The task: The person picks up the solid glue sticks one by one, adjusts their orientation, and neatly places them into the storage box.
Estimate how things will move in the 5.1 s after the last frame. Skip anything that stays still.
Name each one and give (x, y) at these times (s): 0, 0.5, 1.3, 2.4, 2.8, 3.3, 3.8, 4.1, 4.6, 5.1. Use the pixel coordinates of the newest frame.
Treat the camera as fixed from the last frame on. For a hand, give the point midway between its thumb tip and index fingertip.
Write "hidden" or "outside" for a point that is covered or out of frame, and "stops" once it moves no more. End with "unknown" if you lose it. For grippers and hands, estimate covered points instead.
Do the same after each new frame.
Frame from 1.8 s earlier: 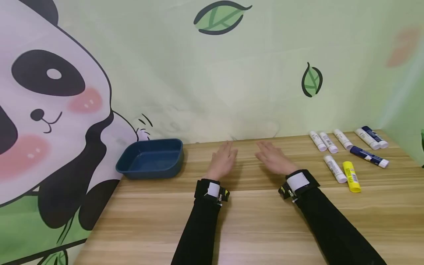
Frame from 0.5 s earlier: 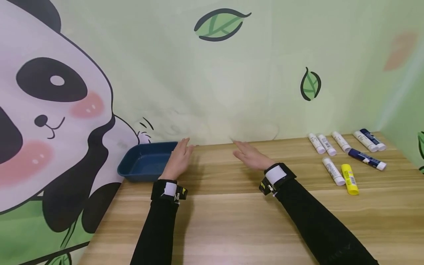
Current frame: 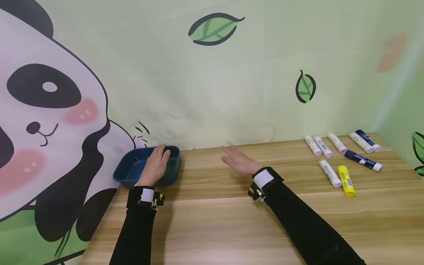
dark blue plastic storage box: (147, 166) (147, 166) (147, 166) (151, 167) (153, 166) (159, 166) (159, 166) (160, 166) (168, 164) (181, 161)
right hand: (220, 149) (208, 150) (199, 152) (190, 155) (184, 156) (187, 156) (187, 156) (189, 156) (197, 154) (211, 151)

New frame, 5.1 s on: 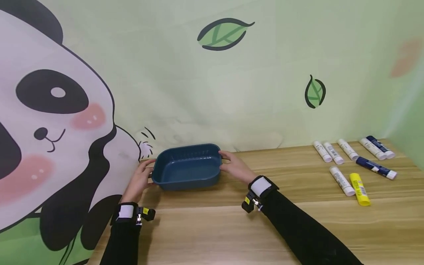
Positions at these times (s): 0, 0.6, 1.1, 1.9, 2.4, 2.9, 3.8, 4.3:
dark blue plastic storage box: (187, 166) (210, 166) (231, 168) (255, 173) (256, 177) (256, 180) stops
left hand: (156, 160) (176, 159) (195, 159) (213, 163) (215, 165) (216, 169) stops
right hand: (217, 156) (239, 156) (261, 158) (284, 162) (285, 163) stops

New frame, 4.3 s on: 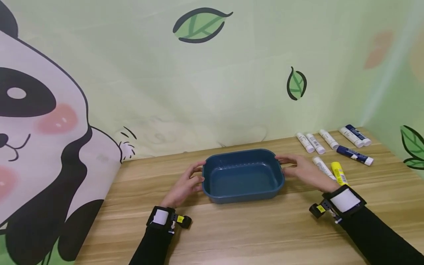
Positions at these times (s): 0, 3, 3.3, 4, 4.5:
yellow glue stick: (341, 177) hidden hidden (329, 164) (319, 163)

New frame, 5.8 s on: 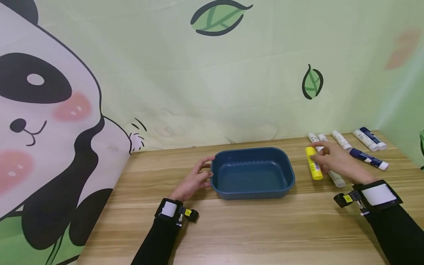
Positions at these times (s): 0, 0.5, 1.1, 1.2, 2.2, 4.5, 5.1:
yellow glue stick: (314, 163) (309, 162) (301, 158) (299, 158) (284, 157) hidden hidden
right hand: (299, 150) (295, 149) (288, 146) (286, 145) (270, 145) unknown

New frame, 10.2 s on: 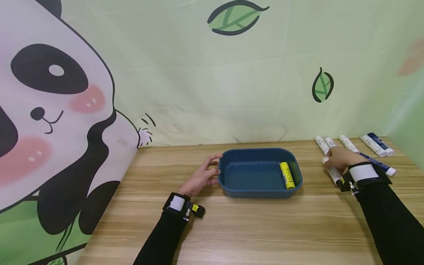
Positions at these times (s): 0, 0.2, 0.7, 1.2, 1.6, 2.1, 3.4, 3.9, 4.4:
white glue stick: hidden (328, 168) (321, 162) (312, 157) (305, 155) (296, 155) (282, 163) (279, 171) (279, 176)

